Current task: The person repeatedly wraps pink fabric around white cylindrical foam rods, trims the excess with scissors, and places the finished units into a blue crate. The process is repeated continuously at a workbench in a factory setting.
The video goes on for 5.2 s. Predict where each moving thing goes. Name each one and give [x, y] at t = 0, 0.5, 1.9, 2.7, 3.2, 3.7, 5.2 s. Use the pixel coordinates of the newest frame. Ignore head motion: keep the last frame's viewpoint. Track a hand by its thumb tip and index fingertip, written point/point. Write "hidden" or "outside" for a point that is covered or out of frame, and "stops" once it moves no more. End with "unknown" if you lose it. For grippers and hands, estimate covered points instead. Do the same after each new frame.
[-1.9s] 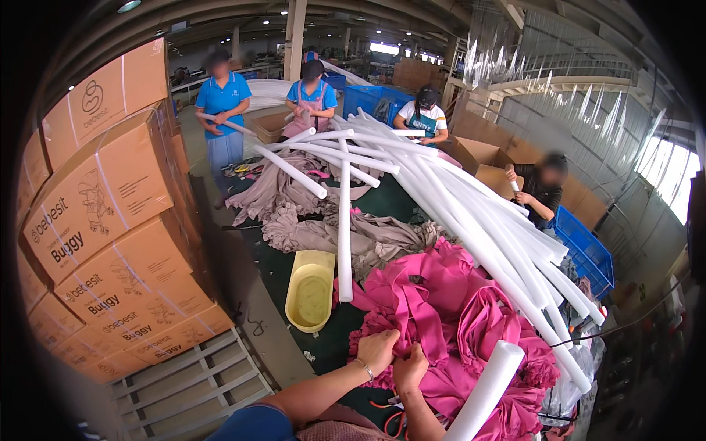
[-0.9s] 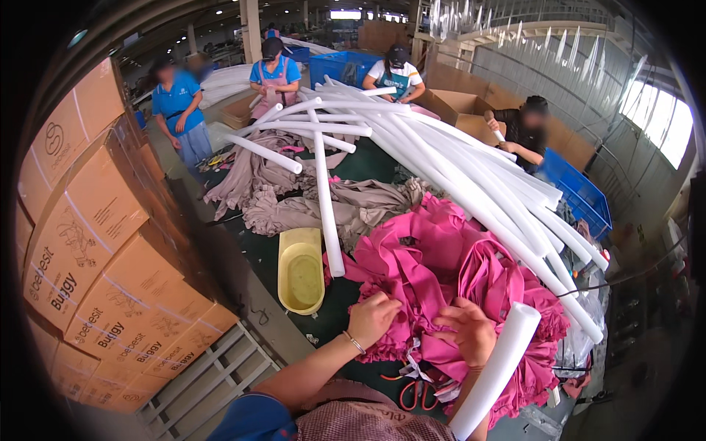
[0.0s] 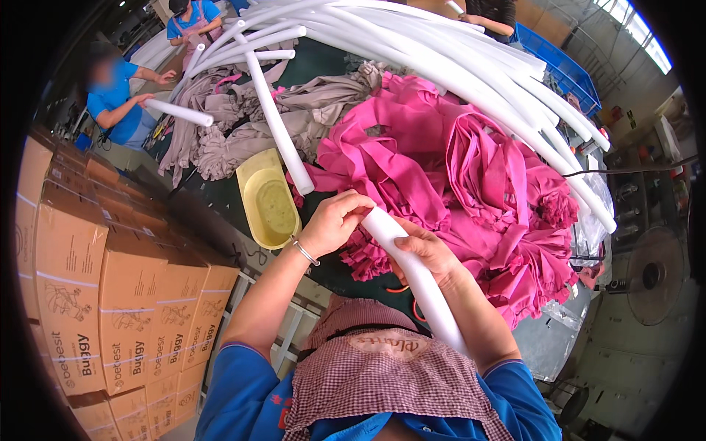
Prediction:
white foam rod: [425, 287] [422, 288] [415, 301] [412, 318] [411, 327] [441, 333] [426, 321]
pink fabric sleeve: [370, 187] [381, 186] [362, 200] [369, 210] [386, 247] [459, 217] [357, 218]
left hand: [362, 216]/[371, 207] [367, 221]/[370, 210] [385, 215]/[392, 221] [390, 221]/[396, 229] [401, 238]/[405, 243] [361, 225]/[357, 219] [379, 220]/[385, 225]
right hand: [396, 243]/[382, 220] [389, 242]/[384, 211] [376, 244]/[384, 222] [390, 307]/[406, 289] [398, 334]/[416, 323] [453, 288]/[457, 277] [385, 279]/[395, 275]

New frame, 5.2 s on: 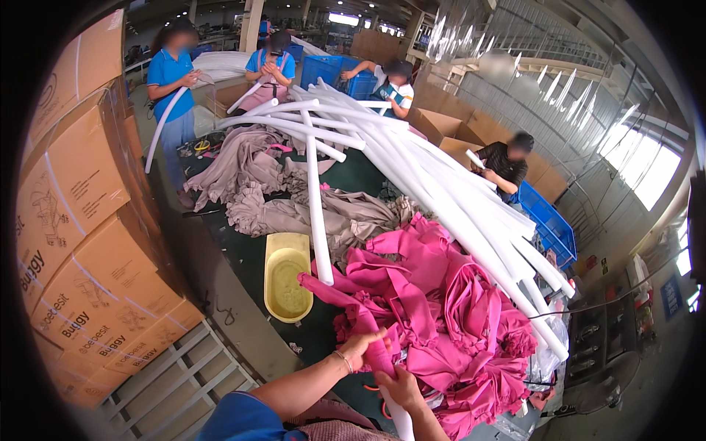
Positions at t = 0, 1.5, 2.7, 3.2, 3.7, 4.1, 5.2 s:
white foam rod: [399, 413] [394, 406] [392, 426] [408, 417] [415, 409] [407, 414] [421, 419]
pink fabric sleeve: [362, 320] [356, 306] [347, 331] [380, 348] [389, 366] [356, 348] [406, 361]
left hand: [380, 326]/[382, 332] [370, 303]/[372, 305] [344, 266]/[340, 268] [393, 341]/[391, 312] [410, 370]/[409, 352] [343, 301]/[353, 308] [383, 357]/[385, 348]
right hand: [374, 373]/[379, 373] [367, 352]/[379, 350] [361, 406]/[365, 381] [374, 361]/[386, 329] [393, 380]/[386, 346] [349, 370]/[351, 355] [404, 368]/[407, 353]

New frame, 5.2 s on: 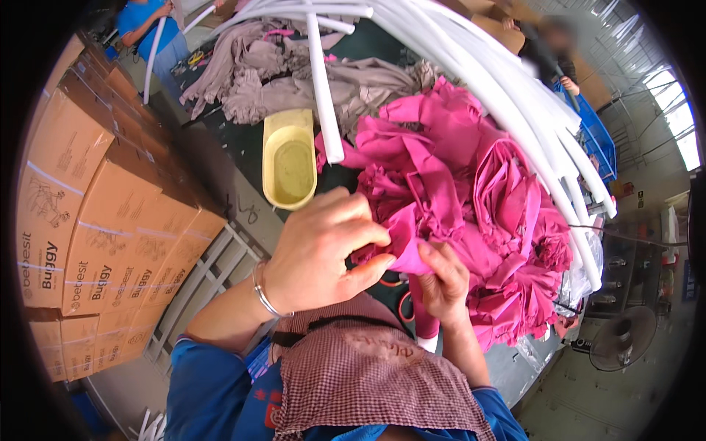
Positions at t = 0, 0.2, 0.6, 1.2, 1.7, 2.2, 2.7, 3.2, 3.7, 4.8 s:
white foam rod: [427, 342] [436, 343] [472, 365] [516, 389] [518, 383] [520, 386] [480, 395] [420, 345] [440, 348] [426, 326]
pink fabric sleeve: [413, 259] [409, 258] [414, 270] [436, 280] [453, 310] [475, 344] [462, 253] [405, 210] [409, 191] [397, 196]
left hand: [377, 253]/[379, 240] [367, 248]/[363, 241] [382, 267]/[381, 260] [399, 266]/[401, 259] [417, 286]/[406, 290] [443, 331]/[425, 336] [463, 289]/[479, 250] [413, 107]/[409, 105] [386, 74]/[377, 80] [398, 135]/[393, 135]
right hand: [415, 266]/[416, 247] [412, 268]/[403, 248] [436, 290]/[420, 265] [446, 300]/[433, 273] [448, 316]/[449, 290] [463, 333]/[481, 330] [443, 298]/[457, 280] [388, 280]/[388, 268] [411, 317]/[411, 309] [394, 244]/[390, 242]

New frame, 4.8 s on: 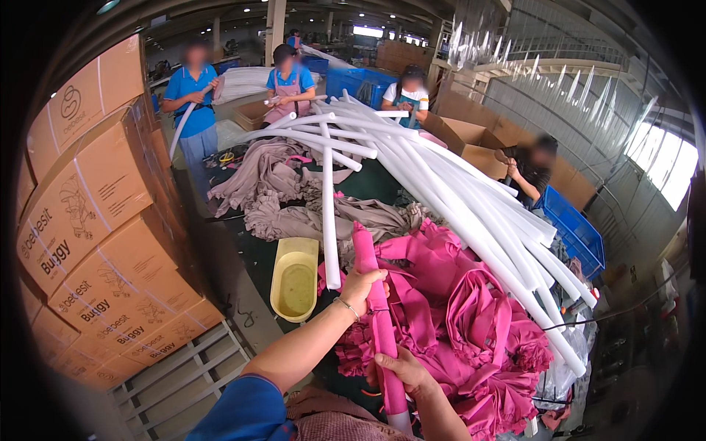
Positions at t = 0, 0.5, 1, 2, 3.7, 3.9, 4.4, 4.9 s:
white foam rod: [399, 422] [395, 419] [384, 416] [396, 382] [497, 367] [500, 347] [500, 352] [489, 355]
pink fabric sleeve: [381, 320] [372, 307] [365, 276] [376, 225] [349, 379] [338, 377] [345, 384] [331, 391]
red-handled scissors: hidden hidden hidden hidden [392, 418] [391, 429] [409, 413] [404, 417]
left hand: [386, 272]/[382, 271] [375, 256]/[369, 257] [365, 206]/[358, 207] [392, 232]/[387, 219] [399, 386]/[404, 372] [405, 368]/[404, 366] [406, 367]/[405, 373] [403, 382]/[402, 382]
right hand: [374, 355]/[372, 355] [363, 350]/[369, 337] [361, 383]/[362, 374] [361, 311]/[362, 311] [388, 420]/[396, 419] [392, 435]/[400, 429] [389, 426]/[410, 403] [389, 417]/[408, 420]

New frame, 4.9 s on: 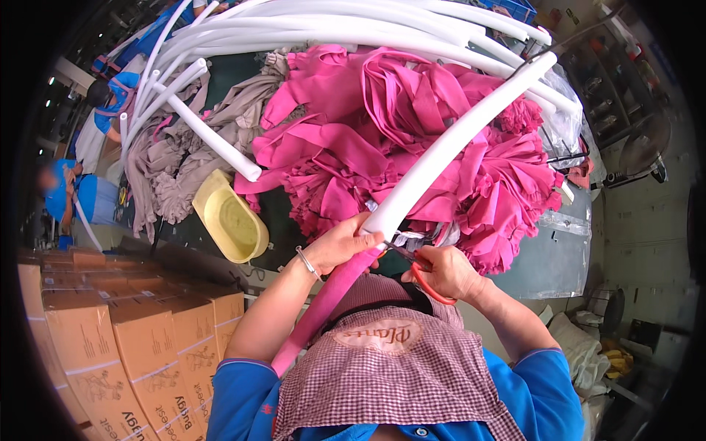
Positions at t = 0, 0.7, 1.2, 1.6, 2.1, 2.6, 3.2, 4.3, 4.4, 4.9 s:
white foam rod: [450, 143] [485, 134] [434, 233] [470, 220] stops
pink fabric sleeve: [325, 300] [327, 289] [309, 287] [350, 256] [403, 242] [313, 265] [291, 394] hidden hidden hidden
pink fabric sleeve: hidden hidden hidden hidden hidden hidden hidden [331, 141] [330, 137] [320, 171]
left hand: [383, 234]/[387, 231] [386, 241]/[391, 235] [328, 207]/[339, 200] [379, 188]/[367, 161] [389, 276]/[382, 244] [332, 278]/[309, 247] [306, 354]/[289, 348] [373, 175]/[364, 164] [387, 171]/[378, 154] [321, 218]/[319, 200]
right hand: [404, 278]/[427, 265] [403, 241]/[386, 218] [424, 172]/[392, 219] [360, 214]/[355, 206] [488, 121]/[488, 138] [345, 200]/[343, 203] [292, 295]/[289, 292] [395, 235]/[394, 242] [407, 226]/[405, 233] [369, 193]/[369, 198]

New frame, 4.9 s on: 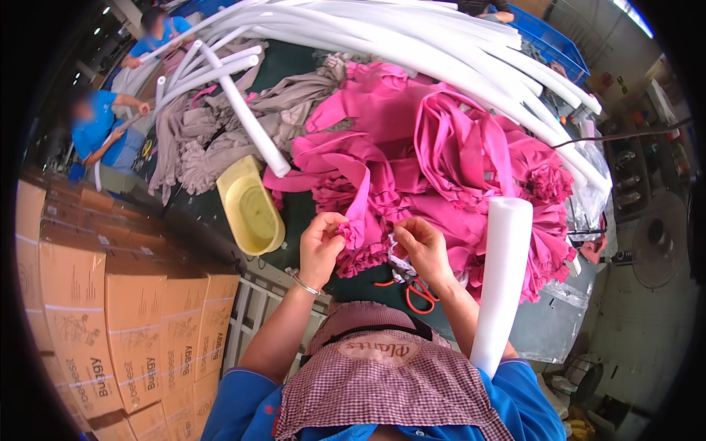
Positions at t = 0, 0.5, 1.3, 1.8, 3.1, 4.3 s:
pink fabric sleeve: [355, 193] [330, 228] [348, 230] [334, 233] [339, 223] [333, 195]
left hand: [345, 238]/[348, 222] [334, 248]/[340, 250] [341, 247]/[334, 236] [331, 248]/[336, 240] [344, 248]/[339, 238] [351, 229]/[343, 218]
right hand: [397, 227]/[394, 231] [349, 250]/[350, 254] [367, 238]/[366, 250] [350, 248]/[349, 238] [356, 241]/[363, 240] [364, 236]/[367, 238]

